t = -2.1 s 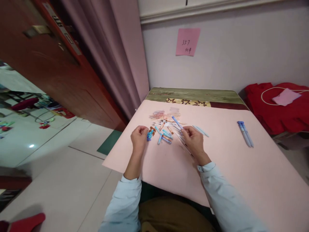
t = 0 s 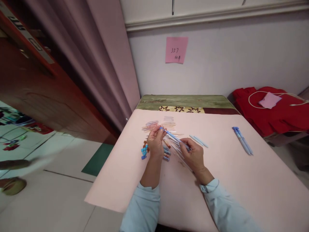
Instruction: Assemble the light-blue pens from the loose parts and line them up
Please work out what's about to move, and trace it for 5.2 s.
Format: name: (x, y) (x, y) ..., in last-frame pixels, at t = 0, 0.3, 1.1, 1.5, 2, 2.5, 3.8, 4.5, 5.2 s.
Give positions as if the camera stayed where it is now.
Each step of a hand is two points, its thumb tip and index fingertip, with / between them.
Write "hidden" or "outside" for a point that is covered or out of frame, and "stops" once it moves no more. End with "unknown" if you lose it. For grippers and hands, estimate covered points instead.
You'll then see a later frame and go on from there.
light-blue pen: (176, 139) (175, 139) (176, 140) (175, 140) (175, 139) (175, 140) (245, 137) stops
small blue pen topper: (162, 129) (163, 129) (164, 130) (165, 130) (164, 130) (164, 131) (240, 126) stops
left hand: (163, 128)/(161, 127) (163, 129)/(161, 128) (165, 130)/(162, 128) (165, 130)/(163, 127) (164, 130)/(162, 128) (165, 130)/(162, 129) (161, 128)/(164, 129) (163, 129)/(166, 131) (162, 130)/(165, 132)
right hand: (182, 144)/(180, 142) (181, 144)/(180, 143) (181, 145)/(180, 143) (179, 145)/(178, 144) (179, 145)/(179, 141) (179, 144)/(179, 143) (250, 140)/(252, 142) (253, 142)/(253, 143) (253, 142)/(256, 144)

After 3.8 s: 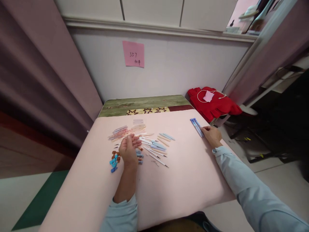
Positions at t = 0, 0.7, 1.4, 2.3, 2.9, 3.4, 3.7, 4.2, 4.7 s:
left hand: (129, 135)/(134, 136) (131, 136)/(135, 137) (130, 137)/(135, 138) (114, 140)/(118, 141) (102, 165)/(102, 163) (131, 168)/(127, 166) (132, 168)/(127, 165) (137, 164)/(131, 164) (144, 165)/(135, 163)
right hand: (202, 128)/(203, 129) (204, 130)/(204, 130) (204, 130)/(206, 130) (159, 148)/(160, 150) (161, 148)/(163, 151) (162, 146)/(163, 147) stops

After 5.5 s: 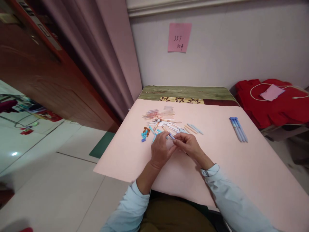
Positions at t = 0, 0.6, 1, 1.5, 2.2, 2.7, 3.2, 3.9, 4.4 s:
short blue pen barrel: (171, 137) (180, 130) (174, 131) (151, 128) (151, 128) (150, 129) (150, 129) (157, 129) (157, 129)
left hand: (176, 143)/(170, 133) (151, 137)/(150, 138) (177, 134)/(175, 134) (150, 126)/(151, 126) (150, 126)/(152, 128) (150, 127)/(150, 129) (149, 126)/(149, 129) (157, 128)/(157, 128) (157, 128)/(158, 128)
right hand: (173, 141)/(173, 141) (181, 132)/(179, 134) (177, 138)/(175, 136) (184, 130)/(184, 133) (182, 137)/(180, 137) (161, 144)/(162, 145) (161, 140)/(162, 141) (179, 136)/(178, 138) (176, 131)/(175, 133)

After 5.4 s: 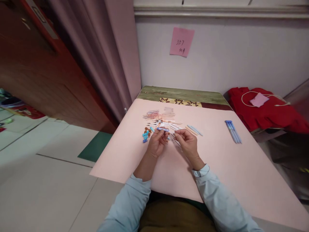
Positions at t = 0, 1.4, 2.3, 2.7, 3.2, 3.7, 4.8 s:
short blue pen barrel: (163, 130) (158, 129) (166, 132) (168, 132) (170, 135) (159, 128) (161, 129)
left hand: (164, 130)/(163, 129) (158, 128)/(158, 129) (167, 131)/(166, 131) (170, 133)/(169, 132) (173, 136)/(172, 137) (157, 129)/(159, 128) (161, 129)/(162, 129)
right hand: (175, 135)/(176, 133) (176, 140)/(176, 141) (176, 136)/(178, 136) (175, 137)/(176, 137) (175, 140)/(176, 139) (187, 129)/(186, 133) (185, 153)/(185, 154)

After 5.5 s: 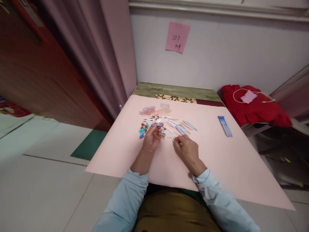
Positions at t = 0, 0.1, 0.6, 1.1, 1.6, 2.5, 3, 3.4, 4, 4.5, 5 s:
short blue pen barrel: (158, 125) (157, 125) (156, 125) (158, 126) (164, 128) (166, 128) (168, 128) (168, 129) (165, 127) (164, 127) (154, 124)
tiny metal spring: hidden hidden (169, 135) (173, 128) (171, 129) hidden hidden hidden hidden hidden hidden
left hand: (157, 124)/(158, 124) (156, 124)/(157, 124) (154, 124)/(155, 123) (159, 125)/(159, 125) (167, 128)/(164, 128) (167, 129)/(168, 129) (169, 130)/(170, 127) (169, 130)/(168, 129) (163, 127)/(164, 128) (164, 127)/(164, 128) (153, 125)/(153, 124)
right hand: (176, 141)/(176, 142) (176, 141)/(175, 142) (171, 134)/(171, 135) (174, 129)/(174, 130) (171, 132)/(172, 131) (172, 132)/(173, 130) (173, 131)/(173, 128) (172, 132)/(173, 130) (169, 137)/(169, 127) (169, 137)/(169, 126) (205, 126)/(203, 127)

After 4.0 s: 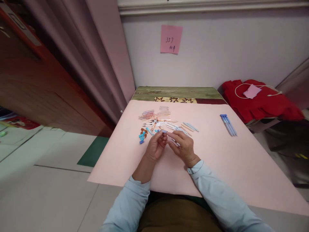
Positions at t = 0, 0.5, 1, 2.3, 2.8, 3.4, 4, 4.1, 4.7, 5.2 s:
short blue pen barrel: (163, 131) (163, 132) (153, 129) (158, 132) (158, 132) (158, 133) (160, 134) (160, 134) (163, 135) (156, 132)
tapered light-blue pen barrel: hidden hidden hidden (198, 124) (191, 134) (184, 142) (177, 136) (177, 137) (179, 139) (183, 137)
left hand: (162, 131)/(163, 133) (162, 132)/(163, 133) (151, 130)/(151, 129) (157, 131)/(158, 129) (159, 131)/(158, 129) (159, 132)/(159, 130) (164, 132)/(163, 131) (165, 133)/(165, 131) (169, 135)/(168, 134) (158, 130)/(157, 130)
right hand: (168, 141)/(167, 132) (167, 142)/(167, 130) (206, 127)/(204, 128) (199, 129)/(198, 128) (188, 134)/(187, 135) (184, 143)/(183, 142) (173, 138)/(173, 139) (174, 140)/(173, 140) (175, 140)/(175, 139) (179, 139)/(179, 138)

